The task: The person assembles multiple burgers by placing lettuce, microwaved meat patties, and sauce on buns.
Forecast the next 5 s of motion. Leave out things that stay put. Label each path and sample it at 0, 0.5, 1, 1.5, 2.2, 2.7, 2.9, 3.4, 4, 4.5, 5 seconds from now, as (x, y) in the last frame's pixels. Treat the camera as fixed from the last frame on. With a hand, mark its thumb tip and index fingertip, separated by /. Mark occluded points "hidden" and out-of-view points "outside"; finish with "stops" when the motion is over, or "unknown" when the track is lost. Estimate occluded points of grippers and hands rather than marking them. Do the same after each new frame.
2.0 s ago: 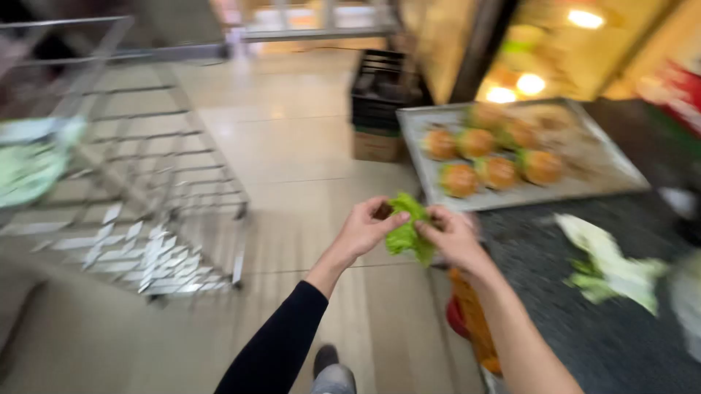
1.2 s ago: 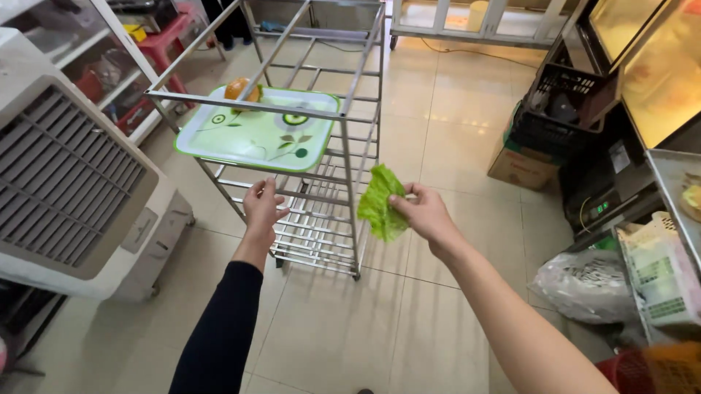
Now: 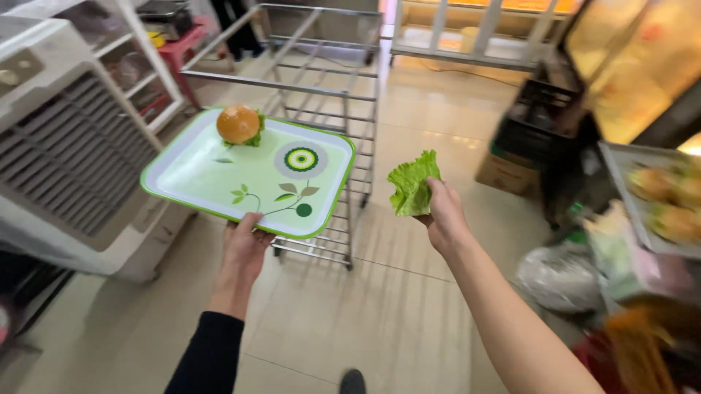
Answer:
green plastic serving tray: (252, 173) (503, 210) outside outside outside outside outside outside stops
sesame burger bun: (238, 124) (552, 169) outside outside outside outside outside outside outside outside outside
fresh green lettuce leaf: (414, 184) (599, 335) outside outside hidden outside outside outside outside outside outside
wilted lettuce piece: (254, 136) (546, 179) outside outside hidden hidden hidden hidden hidden hidden outside
left hand: (259, 215)/(251, 199) (498, 275)/(490, 250) outside outside outside outside outside outside outside outside outside
right hand: (431, 178)/(423, 176) (644, 348)/(625, 320) outside outside unknown

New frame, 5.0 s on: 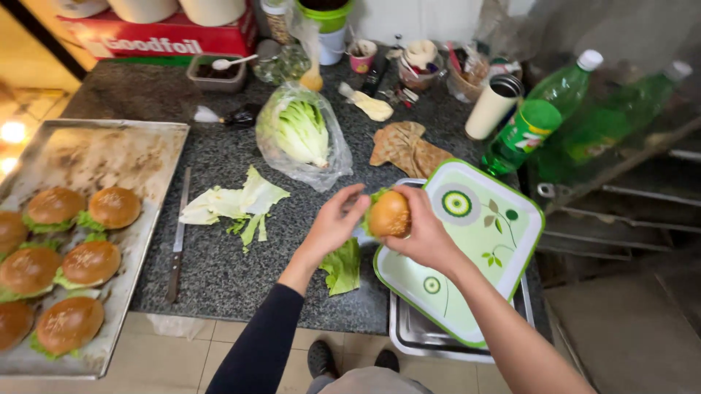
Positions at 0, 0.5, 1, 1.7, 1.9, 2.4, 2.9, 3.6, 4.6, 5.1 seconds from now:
sesame burger bun: (389, 213) (347, 207) (307, 187) (279, 173) (268, 158) (270, 156) (264, 158) (272, 172) (384, 192) (407, 204)
fresh green lettuce leaf: (342, 267) (342, 267) (342, 267) (342, 267) (342, 267) (342, 267) (342, 267) (342, 267) (349, 262) (355, 242)
wilted lettuce piece: (372, 204) (330, 202) (291, 201) (278, 201) (275, 191) (267, 181) (268, 189) (211, 170) (234, 197) (234, 197)
left hand: (367, 202)/(361, 189) (327, 204)/(325, 196) (269, 185)/(271, 179) (255, 167)/(254, 165) (236, 167)/(236, 163) (233, 189)/(230, 175) (230, 192)/(232, 177) (186, 158)/(186, 153) (351, 255)/(339, 234) (360, 232)/(358, 226)
right hand: (385, 239)/(397, 188) (335, 231)/(355, 181) (298, 202)/(307, 170) (272, 173)/(276, 162) (268, 156)/(271, 153) (270, 143)/(267, 149) (262, 149)/(263, 150) (273, 160)/(281, 154) (405, 182)/(393, 177) (431, 198)/(414, 190)

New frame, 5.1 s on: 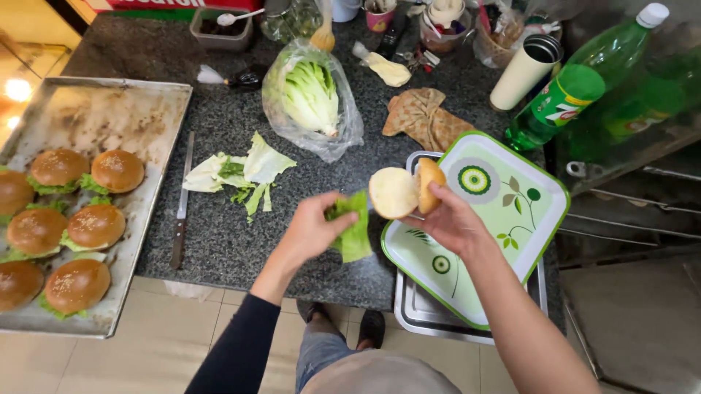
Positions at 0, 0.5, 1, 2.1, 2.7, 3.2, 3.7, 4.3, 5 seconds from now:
sesame burger bun: (407, 189) (400, 198) (399, 195) (405, 191) (407, 196) (412, 195) (405, 204) (420, 212) (437, 225)
fresh green lettuce leaf: (352, 227) (381, 209) (373, 194) (384, 183) (383, 185) (386, 196) (385, 195) (398, 202) (418, 220)
left hand: (355, 218)/(354, 212) (379, 198)/(373, 174) (382, 221)/(376, 187) (378, 204)/(372, 197) (365, 191)/(361, 190) (373, 194)/(376, 191) (376, 196)/(382, 192) (373, 209)/(363, 191) (380, 226)/(372, 214)
right hand: (433, 185)/(417, 175) (407, 200)/(393, 184) (402, 200)/(401, 170) (408, 201)/(417, 170) (419, 202)/(421, 173) (408, 223)/(421, 173) (426, 207)/(416, 175) (427, 215)/(447, 186) (450, 223)/(469, 206)

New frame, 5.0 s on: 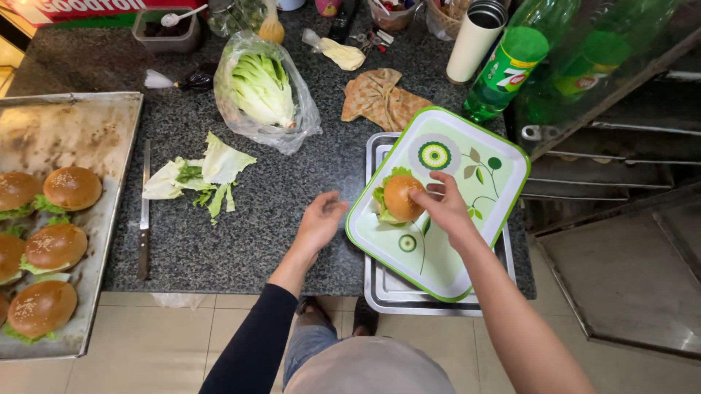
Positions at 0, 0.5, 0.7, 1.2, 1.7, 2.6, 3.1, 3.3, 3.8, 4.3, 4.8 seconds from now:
pale lettuce scraps: (203, 174) (203, 174) (203, 174) (197, 185) (189, 181) (202, 172) (195, 169) (194, 169) (229, 157) (248, 172) (209, 180)
wilted lettuce piece: (189, 173) (189, 173) (189, 173) (189, 173) (189, 173) hidden hidden hidden (190, 176) (205, 185) (202, 185)
left hand: (345, 204)/(338, 194) (277, 207)/(271, 199) (197, 224)/(194, 219) (156, 213)/(160, 214) (206, 204)/(186, 195) (177, 172)/(174, 160) (150, 159)/(156, 149) (152, 158)/(151, 150) (143, 167)/(138, 160) (159, 180)/(160, 178) (151, 191)/(154, 187)
right hand: (413, 193)/(432, 175) (367, 150)/(370, 140) (289, 162)/(289, 153) (221, 170)/(222, 150) (218, 172)/(222, 139) (216, 158)/(209, 157) (196, 148)/(188, 152) (196, 148)/(186, 152) (241, 139)/(235, 140) (254, 154)/(250, 154) (228, 153)/(229, 148)

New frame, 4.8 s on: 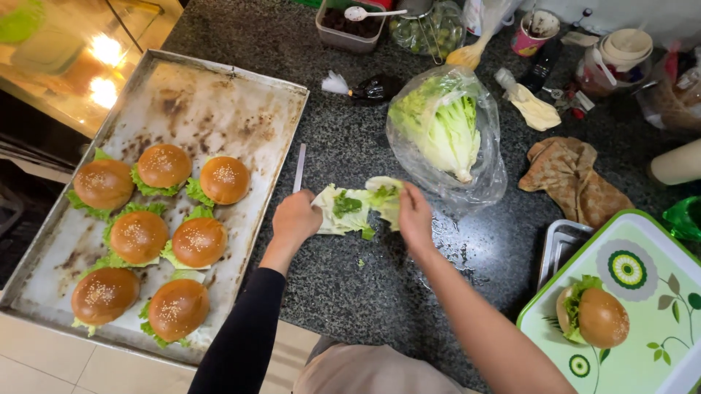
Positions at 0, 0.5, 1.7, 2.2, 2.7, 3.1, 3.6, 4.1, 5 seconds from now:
pale lettuce scraps: (364, 207) (361, 204) (426, 201) (426, 212) (432, 237) (411, 259) (264, 356) outside (433, 312)
small green lettuce bit: (368, 233) (368, 233) (368, 233) (368, 233) (357, 240) (349, 246) outside outside (292, 318)
left hand: (314, 208)/(313, 202) (356, 193)/(352, 188) (358, 238)/(368, 231) (360, 271)/(370, 269) (356, 230)/(359, 228) (355, 253)/(350, 245) outside outside (299, 327)/(302, 316)
right hand: (404, 192)/(401, 183) (370, 205)/(368, 192) (431, 200)/(437, 189) (433, 211)/(437, 199) (441, 239)/(444, 226) (422, 261)/(419, 243) (270, 360)/(264, 333) outside (449, 320)/(443, 293)

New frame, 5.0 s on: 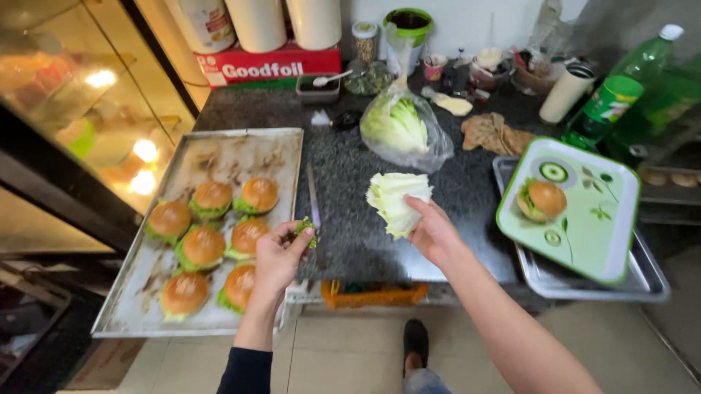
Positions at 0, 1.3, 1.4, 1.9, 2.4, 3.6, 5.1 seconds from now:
pale lettuce scraps: (398, 200) (322, 146) (321, 138) (325, 139) (328, 124) (322, 143) (340, 110)
small green lettuce bit: (305, 229) (306, 159) (307, 155) (306, 147) (333, 129) (331, 163) (352, 124)
left hand: (311, 230)/(311, 229) (311, 168)/(306, 169) (311, 164)/(307, 166) (310, 158)/(308, 160) (335, 148)/(333, 141) (309, 164)/(311, 151) (388, 114)/(388, 98)
right hand: (407, 196)/(400, 189) (327, 162)/(339, 149) (330, 162)/(341, 141) (351, 154)/(353, 146) (342, 162)/(335, 166) (345, 183)/(342, 190) (456, 130)/(463, 107)

